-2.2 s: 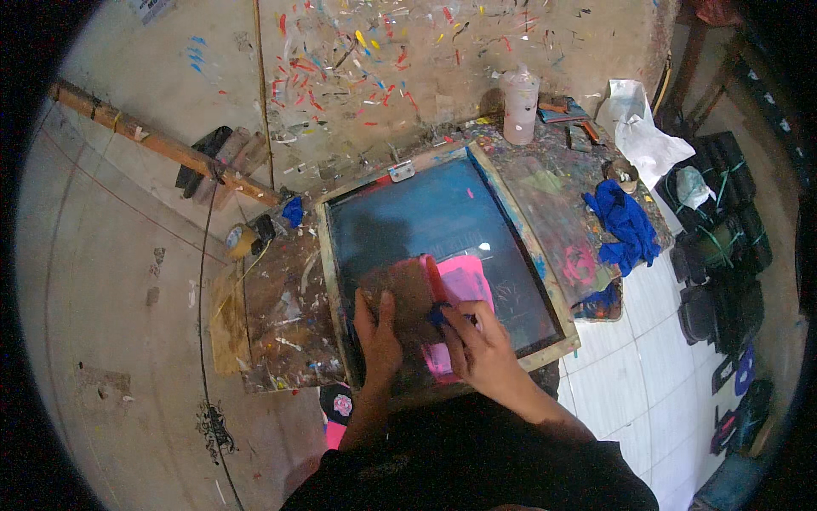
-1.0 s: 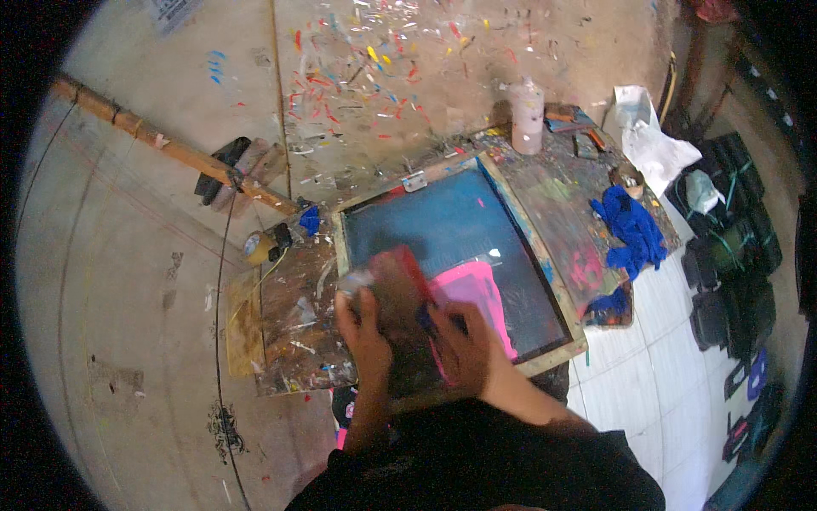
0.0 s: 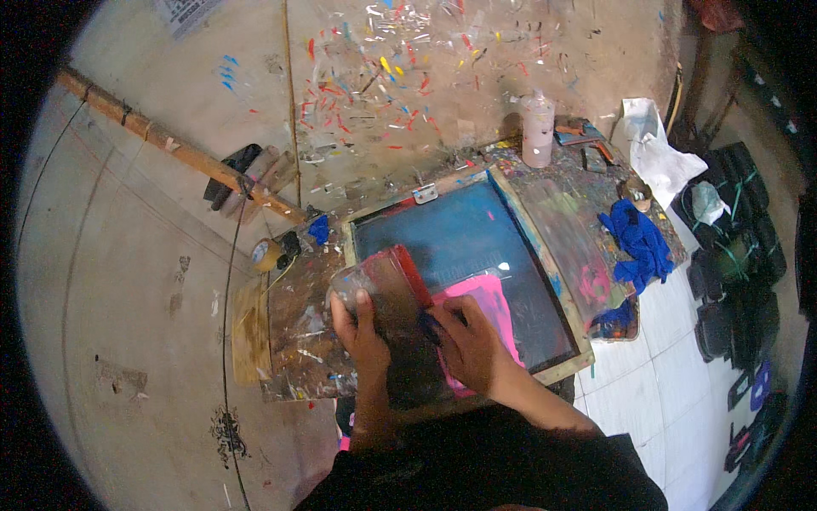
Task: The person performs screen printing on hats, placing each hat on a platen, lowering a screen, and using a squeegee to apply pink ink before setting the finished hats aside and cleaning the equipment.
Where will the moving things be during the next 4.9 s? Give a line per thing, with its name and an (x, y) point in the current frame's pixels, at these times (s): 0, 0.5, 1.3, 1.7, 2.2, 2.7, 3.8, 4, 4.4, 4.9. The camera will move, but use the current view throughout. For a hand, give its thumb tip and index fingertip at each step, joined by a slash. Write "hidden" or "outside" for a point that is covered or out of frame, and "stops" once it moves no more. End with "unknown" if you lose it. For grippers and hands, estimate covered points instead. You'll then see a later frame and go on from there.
wooden squeegee with red blade: (387, 293) (404, 314) (406, 307) (396, 298) (388, 298) (400, 329) (365, 317) (364, 307) (362, 323) (355, 305)
small blue rag: (430, 324) (433, 299) (437, 301) (430, 320) (432, 343) (393, 327) (364, 331) (374, 347) (360, 316) (358, 345)
left hand: (358, 297)/(355, 281) (376, 310)/(350, 298) (388, 301)/(385, 286) (370, 301)/(363, 293) (353, 287)/(364, 274) (385, 301)/(415, 295) (355, 301)/(386, 287) (346, 297)/(380, 283) (349, 303)/(384, 290) (344, 308)/(378, 294)
right hand: (438, 335)/(431, 309) (440, 319)/(428, 287) (446, 326)/(434, 293) (440, 335)/(428, 303) (437, 356)/(424, 325) (406, 342)/(393, 320) (385, 355)/(360, 320) (390, 369)/(370, 340) (375, 341)/(362, 306) (368, 359)/(360, 331)

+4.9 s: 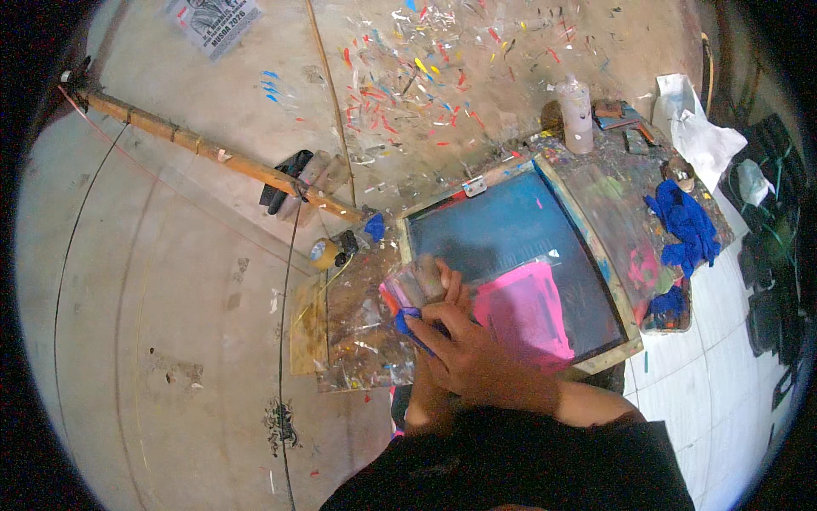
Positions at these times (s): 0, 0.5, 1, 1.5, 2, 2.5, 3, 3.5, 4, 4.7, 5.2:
wooden squeegee with red blade: (411, 291) (411, 285) (409, 289) (423, 295) (427, 286) (443, 281) (448, 306) (436, 280) (472, 281) (462, 306) (453, 286)
small blue rag: (410, 324) (415, 300) (436, 334) (425, 300) (430, 316) (429, 334) (439, 270) (442, 292) (504, 271) (505, 273) (462, 317)
left hand: (400, 294)/(433, 281) (395, 286)/(429, 272) (368, 279)/(412, 266) (390, 282)/(430, 271) (403, 275)/(441, 268) (416, 267)/(452, 258) (433, 265)/(463, 251) (405, 271)/(425, 251) (439, 255)/(452, 266) (431, 275)/(467, 278) (431, 265)/(463, 269)
right hand: (419, 340)/(412, 311) (422, 316)/(417, 289) (441, 346)/(428, 324) (441, 329)/(416, 304) (437, 326)/(426, 299) (441, 353)/(428, 325) (435, 313)/(425, 283) (444, 301)/(443, 278) (507, 288)/(495, 264) (493, 280)/(494, 264) (465, 325)/(461, 302)

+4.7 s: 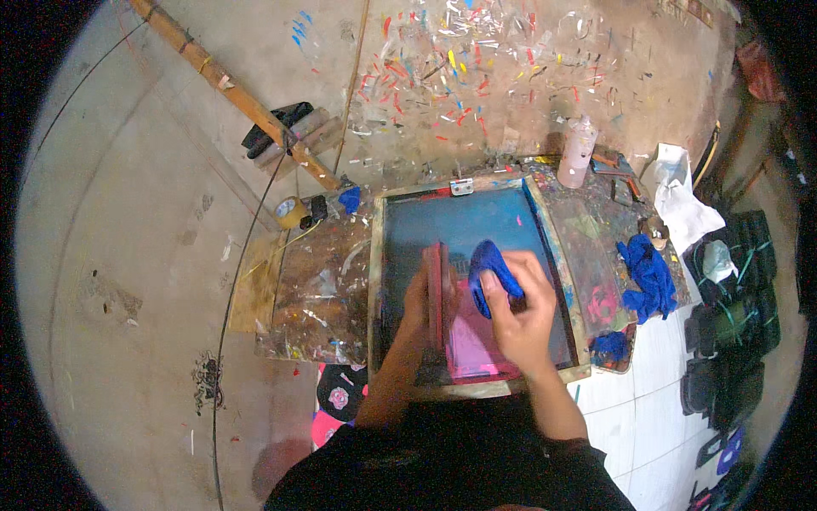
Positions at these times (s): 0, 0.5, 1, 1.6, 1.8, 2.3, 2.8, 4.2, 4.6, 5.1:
wooden squeegee with red blade: (437, 296) (431, 275) (411, 270) (416, 263) (377, 271) (425, 290) (448, 305) (441, 327) (469, 320) (472, 325)
small blue rag: (489, 275) (437, 307) (428, 293) (431, 326) (514, 349) (620, 344) hidden hidden hidden hidden
small blue rag: hidden hidden hidden hidden hidden hidden hidden (613, 234) (611, 202) (475, 273)
left hand: (414, 258)/(448, 270) (414, 249)/(445, 261) (388, 245)/(415, 247) (387, 235)/(431, 240) (359, 247)/(390, 243) (401, 252)/(435, 265) (438, 261)/(450, 275) (431, 288)/(451, 294) (465, 299)/(488, 323) (459, 284)/(490, 297)
right hand: (485, 277)/(489, 262) (447, 313)/(448, 290) (447, 309)/(445, 276) (449, 344)/(445, 314) (523, 357)/(526, 338) (637, 360)/(653, 367) (635, 302)/(638, 298) (603, 248)/(610, 220) (620, 210)/(612, 199) (477, 276)/(477, 258)

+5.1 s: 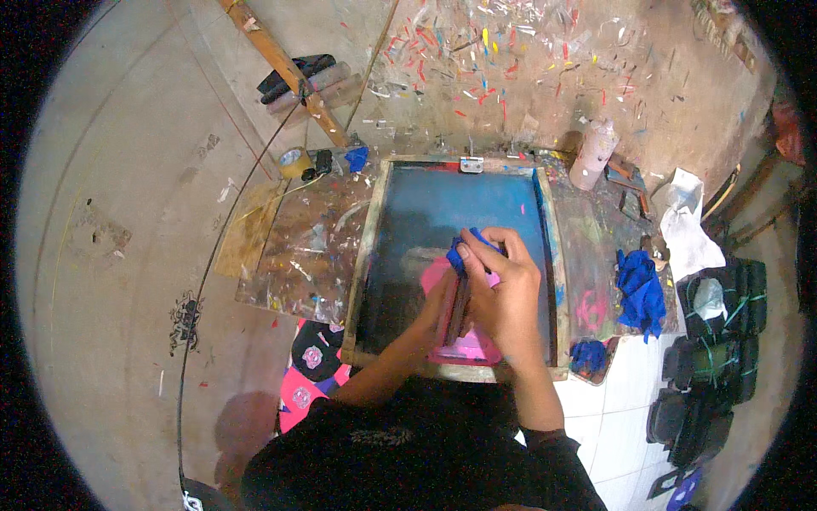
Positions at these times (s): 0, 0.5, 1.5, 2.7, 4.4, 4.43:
wooden squeegee with red blade: (453, 304) (433, 263) (434, 266) (444, 254) (581, 224) (597, 224)
small blue rag: (465, 249) (455, 280) (430, 280) (475, 254) (643, 282) (647, 286)
left hand: (446, 259)/(476, 279) (409, 224)/(435, 230) (422, 233)/(451, 248) (412, 221)/(414, 223) (571, 196)/(567, 197) (587, 196)/(581, 198)
right hand: (467, 252)/(469, 233) (444, 310)/(446, 299) (435, 303)/(429, 279) (479, 278)/(470, 253) (650, 296)/(654, 292) (647, 300)/(656, 294)

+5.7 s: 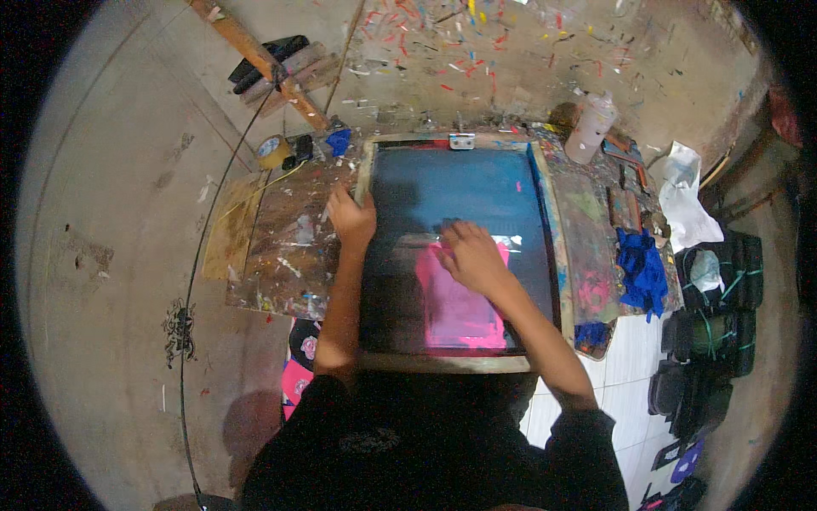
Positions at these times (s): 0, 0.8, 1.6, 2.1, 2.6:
clear tape stained with pink ink: (462, 293) (473, 302) (509, 339) (571, 375) (663, 383)
left hand: (372, 192)/(353, 185) (377, 209)/(354, 203) (378, 211)/(355, 204) (377, 207)/(354, 201) (365, 210)/(344, 200)
right hand: (443, 254)/(450, 235) (463, 283)/(462, 274) (547, 374)/(553, 367) (652, 429)/(663, 426) (710, 415)/(711, 405)

